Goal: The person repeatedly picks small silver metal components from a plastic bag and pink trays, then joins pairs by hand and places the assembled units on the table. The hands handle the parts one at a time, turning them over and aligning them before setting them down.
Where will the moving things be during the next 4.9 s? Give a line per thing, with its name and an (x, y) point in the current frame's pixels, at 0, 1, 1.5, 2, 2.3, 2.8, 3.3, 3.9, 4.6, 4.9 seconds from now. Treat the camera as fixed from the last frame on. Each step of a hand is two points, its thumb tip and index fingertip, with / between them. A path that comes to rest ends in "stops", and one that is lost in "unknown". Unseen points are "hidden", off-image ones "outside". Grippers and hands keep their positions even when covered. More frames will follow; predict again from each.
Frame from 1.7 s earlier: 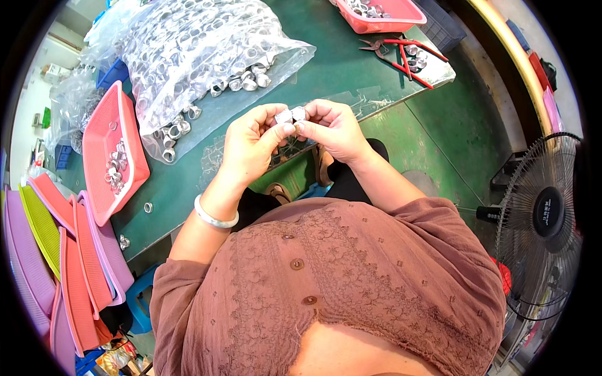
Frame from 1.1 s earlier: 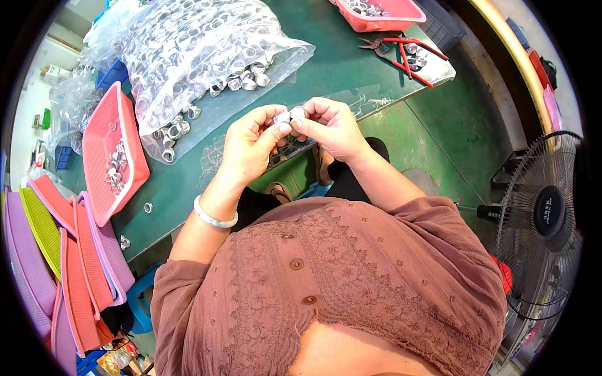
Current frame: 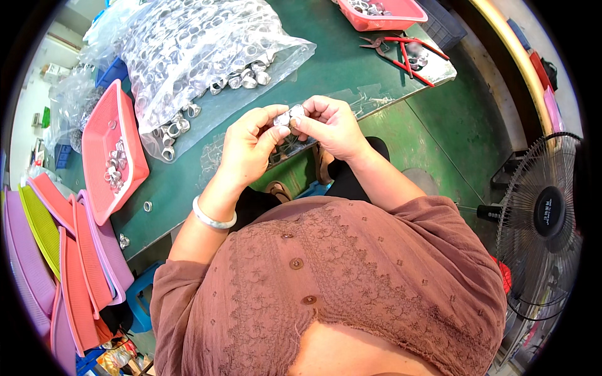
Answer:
large clear plastic bag of rings: (203, 59) (203, 59) (203, 59) (203, 59) (203, 59) (203, 59) (187, 45) (187, 40) (184, 49) (178, 61)
heap of silver rings: hidden hidden hidden hidden hidden hidden (214, 86) (216, 80) (220, 100) (222, 103)
silver metal ring: (281, 119) (281, 120) (280, 121) (281, 121) (282, 121) (362, 9) hidden hidden hidden hidden
silver metal ring: (297, 112) (297, 113) (296, 113) (297, 113) (294, 112) (369, 3) hidden hidden hidden hidden

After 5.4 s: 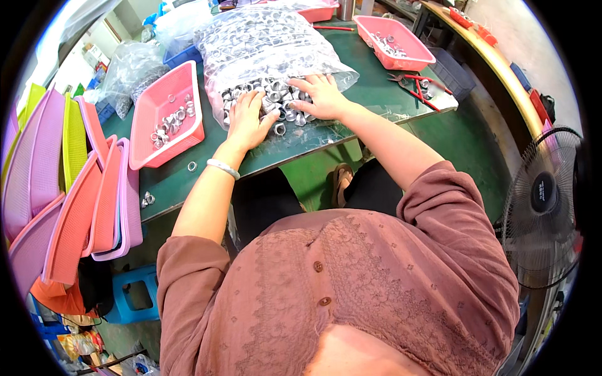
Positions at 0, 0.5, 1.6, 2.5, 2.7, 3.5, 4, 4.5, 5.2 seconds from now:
silver metal ring: hidden hidden hidden (262, 130) (259, 122) (277, 138) (279, 139) (275, 132) hidden
silver metal ring: hidden hidden hidden (287, 140) (289, 136) (295, 125) (293, 132) (310, 123) (311, 129)
left hand: (274, 112)/(264, 91) (281, 134)/(276, 109) (252, 123)/(244, 115) (269, 130)/(268, 121) (258, 124)/(257, 120) (271, 125)/(282, 124) (291, 138)/(288, 127) (268, 134)/(272, 126) (286, 134)/(288, 123)
right hand: (292, 107)/(290, 82) (290, 123)/(285, 97) (307, 106)/(303, 95) (287, 151)/(292, 135) (291, 145)/(293, 132) (300, 130)/(295, 122) (301, 138)/(300, 131) (313, 128)/(312, 116) (317, 131)/(317, 125)

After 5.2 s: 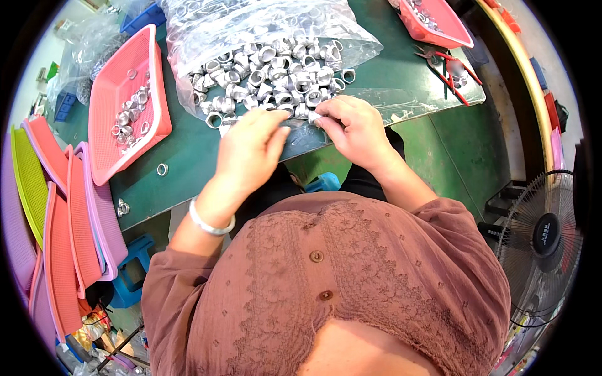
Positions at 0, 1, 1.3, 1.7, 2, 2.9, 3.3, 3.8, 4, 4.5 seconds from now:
silver metal ring: (314, 118) (320, 114) (325, 111) (324, 118) (323, 120) (162, 103) hidden hidden hidden hidden
silver metal ring: hidden (300, 109) (298, 116) (302, 123) (301, 122) (146, 97) hidden hidden hidden hidden
silver metal ring: hidden hidden hidden hidden hidden (286, 112) (282, 110) (288, 113) (289, 115) (323, 91)
left hand: (279, 126)/(283, 112) (293, 116)/(297, 112) (293, 123)/(295, 118) (306, 137)/(302, 126) (305, 137)/(299, 126) (164, 103)/(159, 94) (163, 101)/(153, 89) (288, 139)/(280, 109) (296, 129)/(288, 102) (293, 128)/(289, 104)
right hand: (322, 120)/(322, 113) (324, 129)/(322, 117) (331, 124)/(323, 117) (340, 120)/(325, 119) (338, 120)/(326, 122) (312, 121)/(309, 108) (291, 117)/(291, 111) (295, 108)/(294, 107) (299, 104)/(294, 112) (337, 80)/(330, 86)

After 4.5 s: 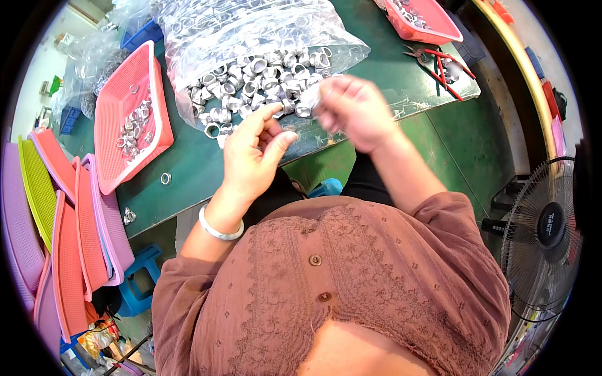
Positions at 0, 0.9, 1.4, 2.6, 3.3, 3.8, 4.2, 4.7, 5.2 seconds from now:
silver metal ring: hidden hidden (270, 111) (269, 119) (272, 120) (274, 121) (220, 120) hidden hidden
silver metal ring: hidden hidden (297, 91) (297, 105) (293, 113) (292, 112) (234, 110) hidden hidden
left hand: (285, 134)/(280, 112) (278, 121)/(270, 105) (272, 121)/(262, 105) (277, 130)/(269, 107) (281, 130)/(273, 106) (297, 134)/(282, 106) (240, 118)/(228, 104) (229, 121)/(223, 108) (258, 120)/(251, 108)
right hand: (324, 85)/(319, 92) (285, 102)/(300, 88) (300, 106)/(293, 83) (310, 110)/(297, 92) (303, 113)/(288, 102) (301, 114)/(299, 69) (296, 114)/(289, 82) (293, 112)/(291, 102) (298, 92)/(296, 87)

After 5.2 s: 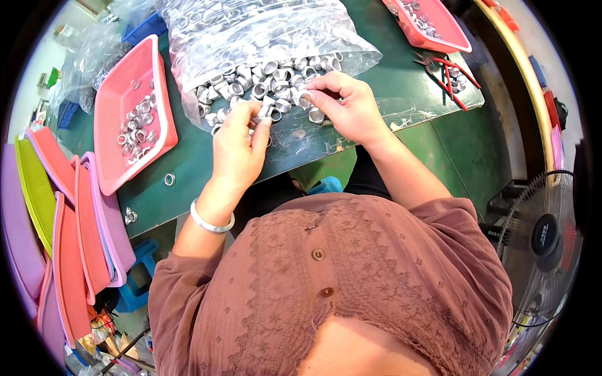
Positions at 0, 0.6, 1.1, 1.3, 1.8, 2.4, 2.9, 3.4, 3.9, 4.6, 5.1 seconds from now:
silver metal ring: (263, 111) (282, 119) (283, 119) (279, 124) hidden hidden hidden hidden hidden hidden hidden
silver metal ring: (303, 99) (299, 105) (295, 108) (292, 113) hidden hidden hidden hidden hidden hidden hidden
silver metal ring: hidden hidden hidden hidden hidden (275, 114) (290, 119) (299, 117) (148, 110) hidden hidden
silver metal ring: hidden hidden hidden hidden (317, 115) (315, 115) (319, 106) (320, 108) (150, 96) hidden hidden
left hand: (268, 123)/(262, 111) (287, 128)/(280, 90) (295, 126)/(286, 103) (290, 126)/(286, 106) (134, 116)/(121, 105) (275, 122)/(268, 113) (287, 127)/(289, 117) (309, 129)/(297, 87) (170, 99)/(154, 87) (265, 139)/(258, 131) (255, 113)/(256, 116)
right hand: (309, 97)/(308, 92) (310, 95)/(306, 100) (303, 103)/(301, 112) (299, 108)/(297, 118) (332, 102)/(330, 94) (320, 113)/(327, 110) (327, 99)/(325, 104) (326, 101)/(320, 107) (319, 97)/(317, 93) (289, 103)/(297, 98) (314, 89)/(302, 90)

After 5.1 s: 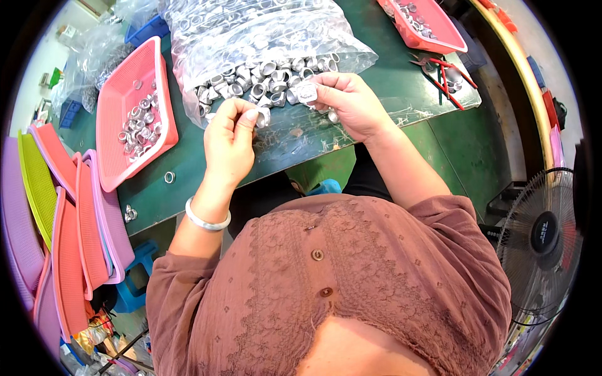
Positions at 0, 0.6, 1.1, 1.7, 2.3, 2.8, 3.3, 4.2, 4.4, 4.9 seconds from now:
silver metal ring: (262, 117) (274, 115) (281, 119) hidden hidden hidden hidden hidden hidden hidden
silver metal ring: (306, 92) (310, 106) (311, 110) (338, 95) (324, 100) (309, 102) (306, 105) (298, 113) (296, 115) (304, 111)
silver metal ring: hidden hidden hidden hidden (273, 87) (272, 94) (277, 103) (264, 112) (266, 114) (240, 123)
left hand: (254, 113)/(255, 116) (269, 109)/(280, 103) (273, 113)/(281, 108) (296, 106)/(291, 85) (259, 83)/(270, 76) (255, 93)/(284, 89) (259, 99)/(279, 85) (246, 97)/(276, 105) (248, 97)/(277, 108) (225, 109)/(248, 117)
right hand: (310, 89)/(299, 90) (306, 101)/(301, 107) (309, 106)/(299, 107) (339, 90)/(327, 91) (323, 95)/(313, 96) (310, 98)/(299, 101) (307, 98)/(297, 104) (297, 109)/(290, 112) (295, 111)/(289, 115) (303, 108)/(296, 110)

